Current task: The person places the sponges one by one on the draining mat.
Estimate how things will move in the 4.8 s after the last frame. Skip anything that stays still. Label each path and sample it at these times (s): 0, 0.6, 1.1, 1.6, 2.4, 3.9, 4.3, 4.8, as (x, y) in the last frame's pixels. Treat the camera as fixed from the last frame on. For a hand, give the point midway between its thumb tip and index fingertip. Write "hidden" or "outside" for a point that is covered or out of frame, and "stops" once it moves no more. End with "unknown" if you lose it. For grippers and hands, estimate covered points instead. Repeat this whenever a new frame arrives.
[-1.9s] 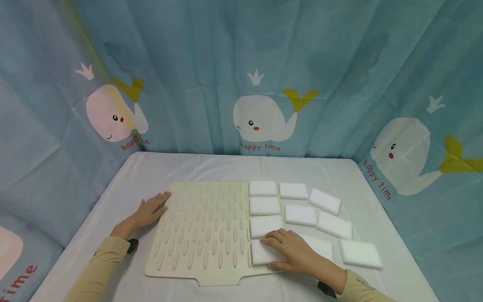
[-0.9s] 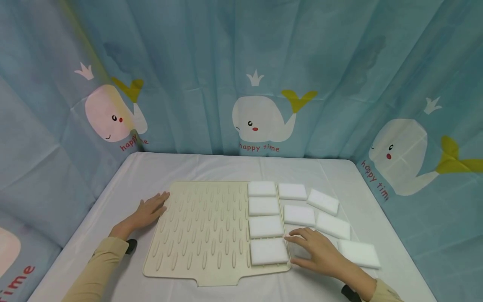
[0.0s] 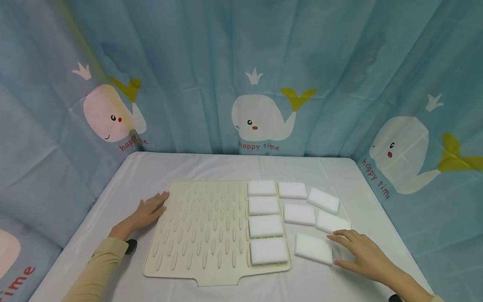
white rectangular sponge: (360, 252) (360, 252) (360, 252) (357, 248) (358, 242) (313, 214) (301, 210) (285, 206)
right hand: (328, 252) (346, 253) (351, 255) (352, 252) (350, 246) (305, 217) (295, 212) (280, 207)

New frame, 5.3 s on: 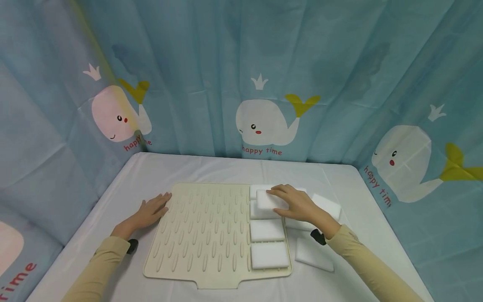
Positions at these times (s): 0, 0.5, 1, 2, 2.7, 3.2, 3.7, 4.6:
white rectangular sponge: (272, 200) (258, 197) (245, 192) (234, 191) stops
right hand: (266, 203) (251, 199) (239, 194) (226, 192) (228, 192) (241, 187) (256, 185) (287, 192)

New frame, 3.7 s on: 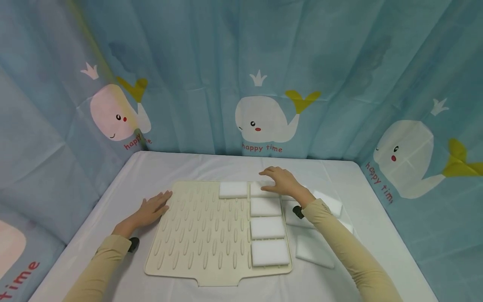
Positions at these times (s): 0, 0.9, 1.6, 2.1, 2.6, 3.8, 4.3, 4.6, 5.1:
white rectangular sponge: (296, 191) (296, 191) (295, 192) (295, 192) (296, 189) (283, 180) (273, 182) (266, 183) (254, 184)
right hand: (256, 183) (287, 189) (297, 195) (299, 194) (301, 190) (288, 183) (277, 185) (271, 185) (259, 186)

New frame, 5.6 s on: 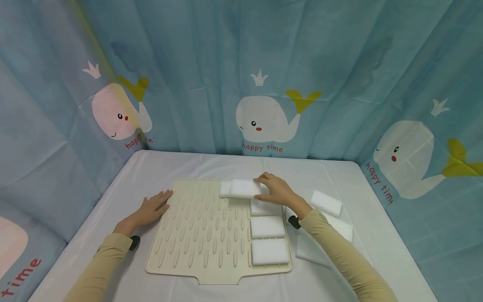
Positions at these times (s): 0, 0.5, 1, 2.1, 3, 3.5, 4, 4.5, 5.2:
white rectangular sponge: (245, 189) (235, 198) (232, 205) stops
right hand: (249, 190) (239, 199) (234, 205) (249, 203) (273, 212) (286, 221) (300, 240) (305, 251) (311, 251)

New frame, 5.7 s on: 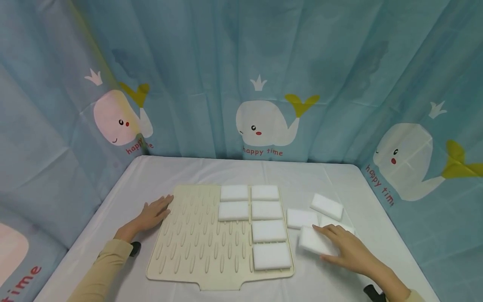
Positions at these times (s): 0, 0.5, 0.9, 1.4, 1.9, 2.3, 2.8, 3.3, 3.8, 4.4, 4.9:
white rectangular sponge: (318, 242) (302, 233) (281, 229) (259, 227) (241, 230) (235, 229) stops
right hand: (314, 244) (298, 236) (276, 232) (253, 230) (235, 231) (228, 231) (226, 232) (228, 232) (239, 222) (261, 215) (283, 214)

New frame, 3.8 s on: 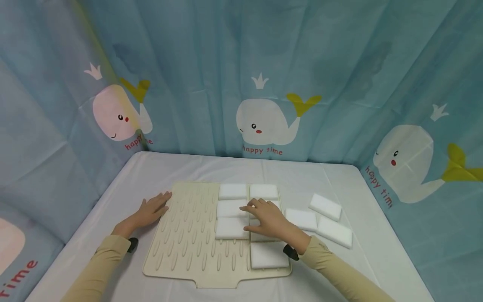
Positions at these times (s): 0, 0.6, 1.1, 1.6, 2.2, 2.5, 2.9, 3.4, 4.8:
white rectangular sponge: (302, 219) (302, 219) (302, 219) (302, 219) (302, 219) (302, 216) (299, 209) (282, 207) (232, 235)
right hand: (237, 221) (259, 214) (281, 214) (296, 220) (302, 222) (303, 218) (300, 213) (284, 210) (232, 236)

